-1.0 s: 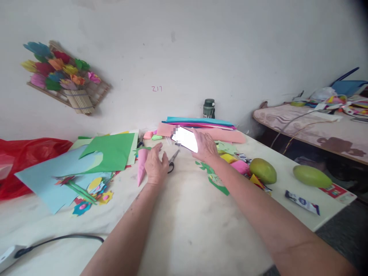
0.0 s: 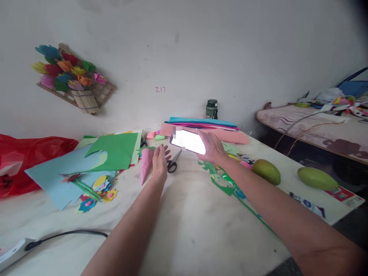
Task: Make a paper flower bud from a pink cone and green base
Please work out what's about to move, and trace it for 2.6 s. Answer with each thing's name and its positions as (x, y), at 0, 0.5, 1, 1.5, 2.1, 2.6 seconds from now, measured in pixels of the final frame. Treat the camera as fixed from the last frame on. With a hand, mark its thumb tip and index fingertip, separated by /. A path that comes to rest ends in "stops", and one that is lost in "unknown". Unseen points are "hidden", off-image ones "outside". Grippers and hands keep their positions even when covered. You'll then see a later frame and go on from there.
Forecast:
left hand: (162, 146)/(163, 144) (163, 146)/(165, 145) (170, 146)/(171, 146) (172, 146)/(184, 146) (174, 147)/(185, 145) (173, 148)/(182, 147)
right hand: (200, 153)/(196, 130) (199, 154)/(202, 130) (194, 148)/(207, 132) (183, 154)/(200, 138) (189, 154)/(203, 136) (192, 152)/(207, 136)

